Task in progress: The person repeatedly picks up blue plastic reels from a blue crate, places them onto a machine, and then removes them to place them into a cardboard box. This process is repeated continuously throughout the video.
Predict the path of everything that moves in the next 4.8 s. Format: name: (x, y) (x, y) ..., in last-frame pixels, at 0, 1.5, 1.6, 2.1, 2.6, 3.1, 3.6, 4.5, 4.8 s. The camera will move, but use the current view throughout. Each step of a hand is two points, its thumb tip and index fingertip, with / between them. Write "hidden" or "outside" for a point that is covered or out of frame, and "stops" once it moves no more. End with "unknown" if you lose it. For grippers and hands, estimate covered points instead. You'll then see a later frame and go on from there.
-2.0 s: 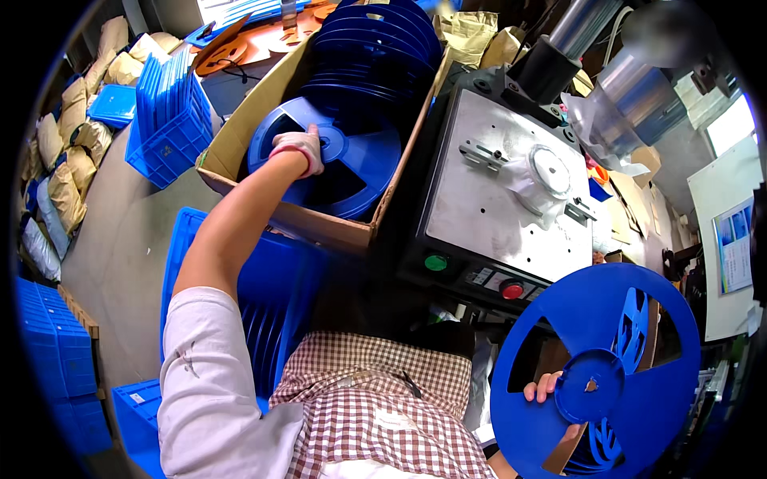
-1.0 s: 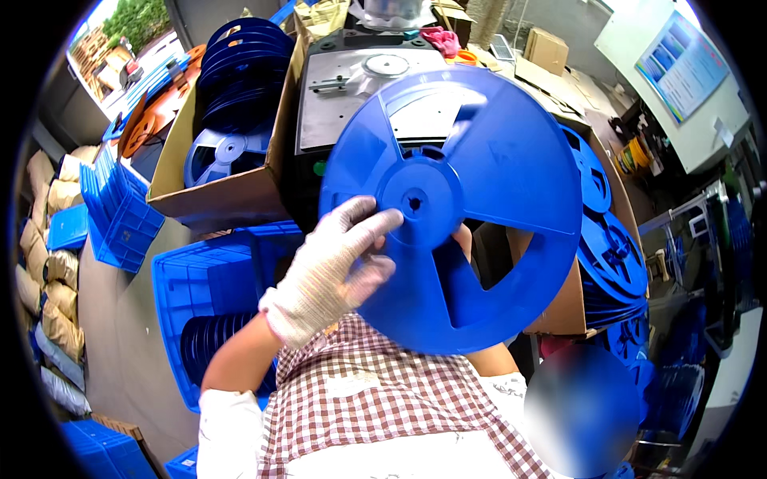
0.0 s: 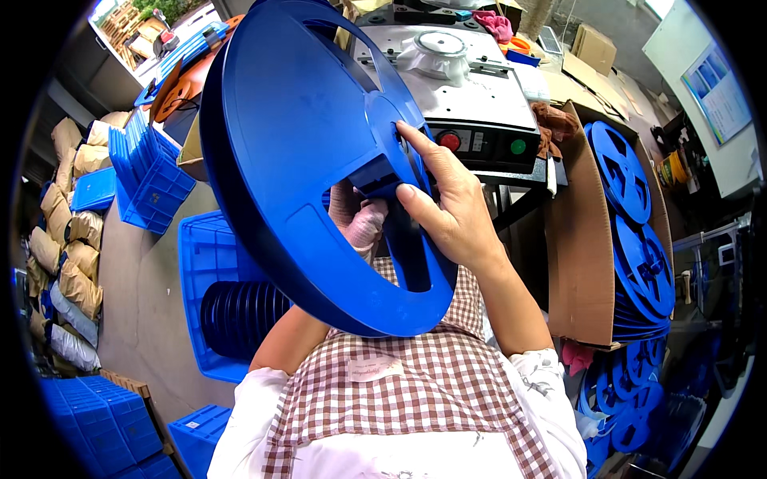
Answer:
blue plastic reel half: (366, 156) (455, 93) (460, 63) (442, 38) (446, 49) (439, 44) stops
blue plastic reel half: (306, 180) (439, 120) (450, 87) (440, 54) (441, 62) (436, 57) stops
left hand: (375, 207)/(355, 156) (392, 117)/(403, 92) (396, 70)/(409, 54) (383, 59)/(386, 50) (383, 94)/(387, 80) (370, 147)/(350, 129) (365, 147)/(344, 120) (370, 204)/(384, 184) (363, 201)/(369, 178)
right hand: (398, 193)/(406, 127) (482, 131)/(479, 79) (479, 92)/(478, 56) (447, 45)/(451, 26) (470, 53)/(467, 38) (517, 140)/(528, 126) (521, 154)/(540, 136) (629, 181)/(645, 175) (616, 192)/(635, 187)

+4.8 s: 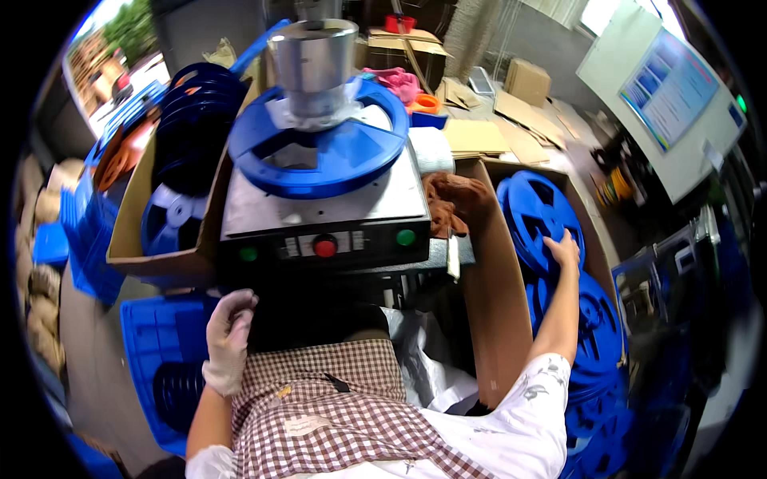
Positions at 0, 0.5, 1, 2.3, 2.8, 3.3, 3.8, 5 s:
blue plastic reel half: (319, 132) (312, 123) (253, 136) (225, 413) (189, 415) hidden hidden hidden
blue plastic reel half: (319, 146) (315, 139) (246, 162) (220, 412) (184, 412) hidden hidden hidden
blue plastic reel half: hidden hidden hidden hidden hidden (169, 96) (207, 82) (186, 118)
blue plastic reel half: (545, 219) (543, 219) hidden hidden hidden (526, 224) stops
left hand: (248, 316)/(249, 294) (256, 162)/(276, 159) (217, 192)/(243, 185) (234, 424)/(233, 418) (166, 377)/(165, 367) (171, 119)/(167, 95) (202, 87)/(211, 48) (180, 152)/(188, 118)
right hand: (545, 240)/(567, 228) (550, 244)/(567, 236) (307, 214)/(302, 145) (215, 398)/(216, 405) (256, 366)/(249, 362) (311, 324)/(303, 317) (295, 310)/(294, 310) (307, 309)/(305, 309)

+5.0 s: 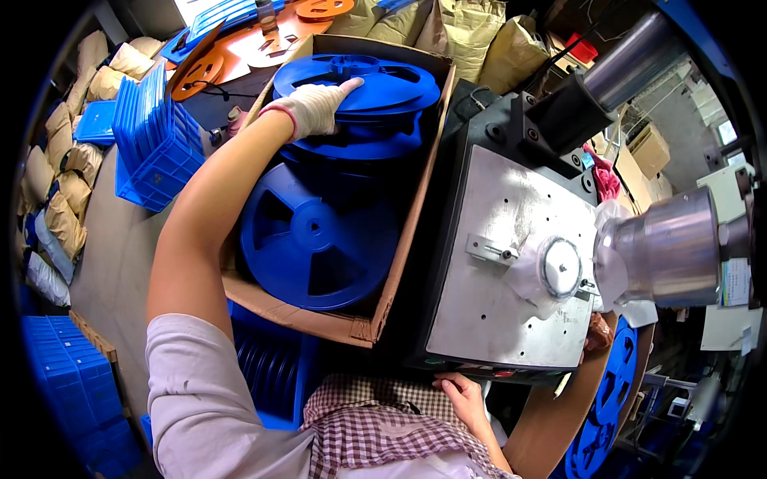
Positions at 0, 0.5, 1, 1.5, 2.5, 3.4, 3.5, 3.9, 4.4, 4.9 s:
blue plastic reel half: (356, 81) (320, 128) (322, 205) (172, 266) (307, 203) (285, 161) (283, 155) (333, 449) (417, 423) (440, 426)
blue plastic reel half: (620, 365) (620, 365) (620, 365) (620, 365) (620, 365) (610, 352) (611, 351) (634, 379) (466, 427) (495, 434)
left hand: (335, 129)/(358, 80) (311, 209)/(333, 153) (296, 258)/(299, 230) (77, 283)/(112, 269) (209, 219)/(218, 213) (264, 166)/(245, 135) (258, 160)/(240, 129) (392, 418)/(383, 360) (454, 461)/(469, 440) (452, 467)/(463, 437)
right hand: (444, 382)/(438, 376) (426, 396)/(421, 387) (430, 410)/(425, 401) (425, 416)/(421, 409) (432, 424)/(425, 418) (606, 367)/(621, 364) (606, 369)/(621, 365) (614, 411)/(636, 398) (478, 461)/(489, 459) (476, 478)/(512, 443)

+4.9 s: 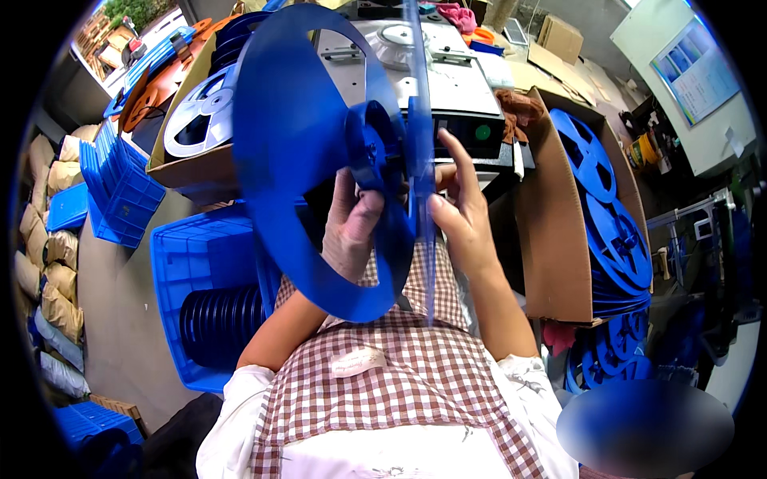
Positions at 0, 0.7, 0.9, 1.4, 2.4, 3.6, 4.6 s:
blue plastic reel half: (342, 156) (316, 175) (319, 175) (381, 154) (405, 56) (397, 51) (397, 51)
blue plastic reel half: (421, 156) (376, 156) (379, 156) (412, 136) (407, 42) (396, 38) (396, 38)
blue plastic reel half: (585, 153) (585, 153) (585, 153) (585, 153) (585, 153) (583, 151) (545, 129)
left hand: (376, 191)/(378, 163) (389, 191)/(366, 149) (391, 194)/(367, 152) (391, 164)/(391, 136) (331, 68)/(336, 57) (293, 163)/(281, 136) (494, 201)/(499, 186)
right hand: (423, 203)/(436, 140) (413, 193)/(424, 133) (413, 194)/(424, 134) (438, 176)/(441, 106) (410, 41)/(413, 20) (584, 149)/(596, 143) (554, 184)/(574, 154)

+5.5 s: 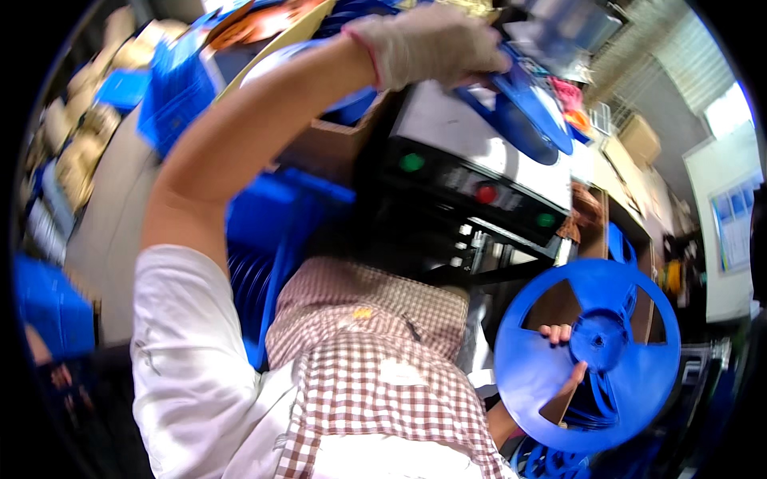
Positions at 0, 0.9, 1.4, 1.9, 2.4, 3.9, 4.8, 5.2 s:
blue plastic reel half: (509, 105) (235, 273) (236, 292) (280, 296) (300, 305) (275, 308) stops
blue plastic reel half: (527, 96) (246, 279) (247, 297) (291, 300) (314, 310) (285, 313) stops
blue plastic reel half: (594, 341) (185, 264) (211, 270) (201, 236) (199, 270) (318, 220) (339, 213) (344, 214)
left hand: (468, 76)/(479, 59) (220, 261)/(218, 247) (246, 273)/(235, 253) (265, 328)/(261, 320) (279, 328)/(277, 317) (284, 302)/(278, 293) (280, 330)/(277, 329) (269, 338)/(268, 335)
right hand: (584, 362)/(568, 332) (229, 252)/(208, 198) (230, 261)/(220, 235) (232, 217)/(214, 191) (223, 252)/(209, 233) (342, 238)/(326, 230) (367, 230)/(343, 220) (374, 238)/(352, 222)

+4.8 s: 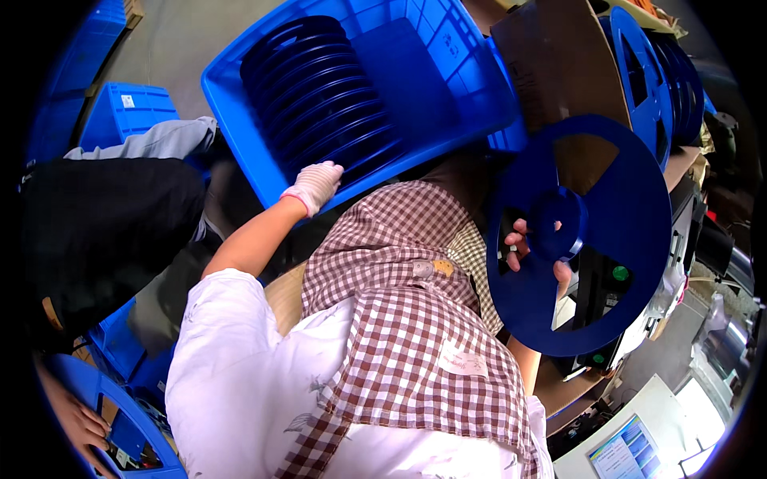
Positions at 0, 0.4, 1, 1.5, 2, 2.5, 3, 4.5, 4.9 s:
blue plastic reel half: (566, 230) (567, 236) (567, 245) (560, 271) (539, 267) (536, 266) (522, 260) (544, 362) (581, 399)
blue plastic reel half: (642, 84) (642, 84) (642, 84) (642, 84) (642, 84) (642, 84) (642, 84) (616, 62) (700, 114)
left hand: (336, 182)/(333, 177) (320, 181)/(319, 177) (332, 158)/(323, 145) (310, 161)/(307, 145) (315, 167)/(316, 160) (318, 167)/(320, 159) (319, 159)/(320, 155) (602, 80)/(597, 33) (690, 105)/(681, 74)
right hand: (563, 264)/(545, 218) (566, 280)/(550, 229) (571, 294)/(545, 236) (554, 306)/(525, 249) (544, 304)/(509, 256) (541, 302)/(505, 259) (527, 295)/(494, 261) (538, 383)/(539, 338) (555, 421)/(580, 378)

